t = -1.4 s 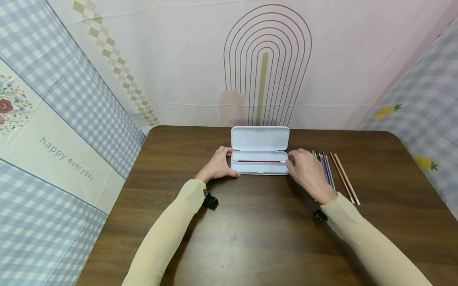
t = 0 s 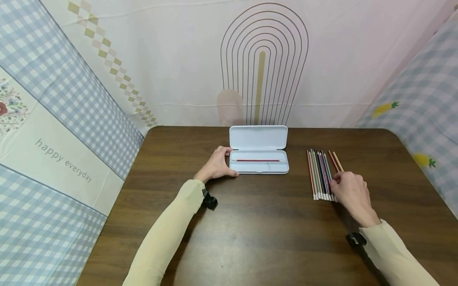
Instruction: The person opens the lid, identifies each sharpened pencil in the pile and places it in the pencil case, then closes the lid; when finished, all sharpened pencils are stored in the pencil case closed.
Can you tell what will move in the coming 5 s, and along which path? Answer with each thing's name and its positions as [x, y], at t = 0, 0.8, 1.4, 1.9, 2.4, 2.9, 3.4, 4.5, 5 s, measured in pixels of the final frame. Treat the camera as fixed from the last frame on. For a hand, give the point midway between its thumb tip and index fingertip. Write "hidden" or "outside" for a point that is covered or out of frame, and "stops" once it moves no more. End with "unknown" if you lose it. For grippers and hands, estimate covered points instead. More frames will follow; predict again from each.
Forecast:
light teal pencil: [328, 169] [329, 169] [331, 169] [332, 168] [334, 168] [329, 163] [314, 159] [275, 155] [264, 157]
right hand: [334, 182] [335, 186] [335, 187] [335, 188] [338, 185] [335, 181] [328, 178] [293, 162] [282, 159]

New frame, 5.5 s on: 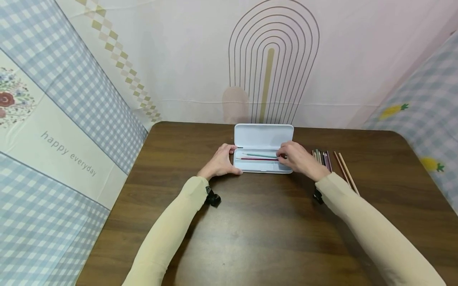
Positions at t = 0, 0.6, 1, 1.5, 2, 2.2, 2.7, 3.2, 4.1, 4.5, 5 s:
right hand: [279, 158] [275, 157] [272, 157] [271, 157] [272, 158] [272, 158] [271, 158] [276, 155] [301, 163] [315, 168] [330, 177]

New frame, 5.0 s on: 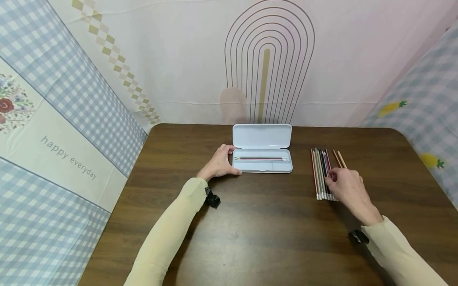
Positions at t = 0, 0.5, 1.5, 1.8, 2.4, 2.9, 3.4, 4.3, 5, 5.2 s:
pinkish-red pencil: [328, 162] [328, 162] [330, 168] [331, 167] [332, 165] [330, 163] [326, 159] [299, 159] [271, 155] [266, 155]
right hand: [328, 176] [332, 184] [335, 187] [335, 188] [336, 187] [336, 185] [333, 179] [313, 173] [289, 162] [285, 161]

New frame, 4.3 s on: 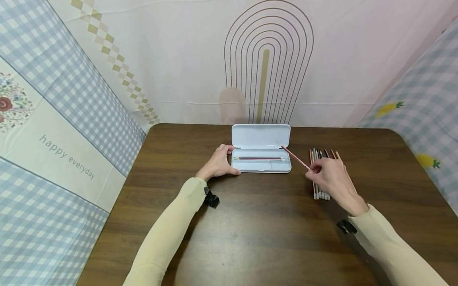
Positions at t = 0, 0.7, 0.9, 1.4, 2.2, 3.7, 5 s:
pinkish-red pencil: [297, 159] [270, 155] [265, 155] [257, 154] [255, 155] [258, 156] [258, 156]
right hand: [311, 173] [288, 162] [283, 161] [273, 156] [272, 156] [276, 151] [325, 173]

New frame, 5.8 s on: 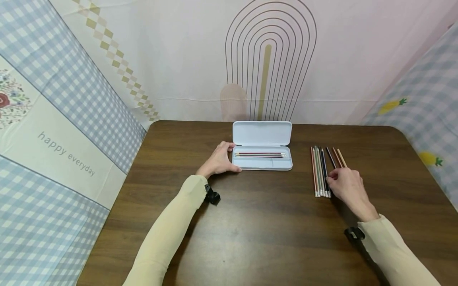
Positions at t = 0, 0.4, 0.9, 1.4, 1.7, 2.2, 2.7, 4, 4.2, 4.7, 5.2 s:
dark blue pencil: [325, 167] [325, 167] [326, 166] [327, 166] [328, 164] [329, 159] [310, 152] [263, 150] [258, 150] [255, 150] [255, 151]
right hand: [330, 178] [330, 180] [330, 181] [332, 183] [331, 183] [332, 180] [319, 170] [286, 155] [282, 152] [278, 151] [276, 151]

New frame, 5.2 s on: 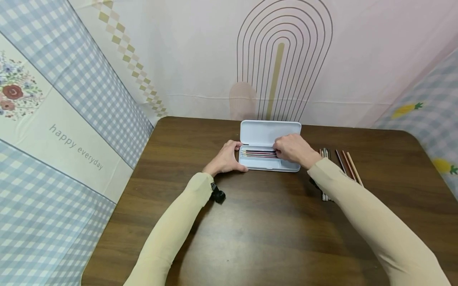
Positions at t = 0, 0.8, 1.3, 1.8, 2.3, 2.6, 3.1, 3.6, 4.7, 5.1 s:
right hand: [284, 152] [284, 151] [284, 150] [289, 149] [310, 155] [322, 167] [335, 182] [335, 186] stops

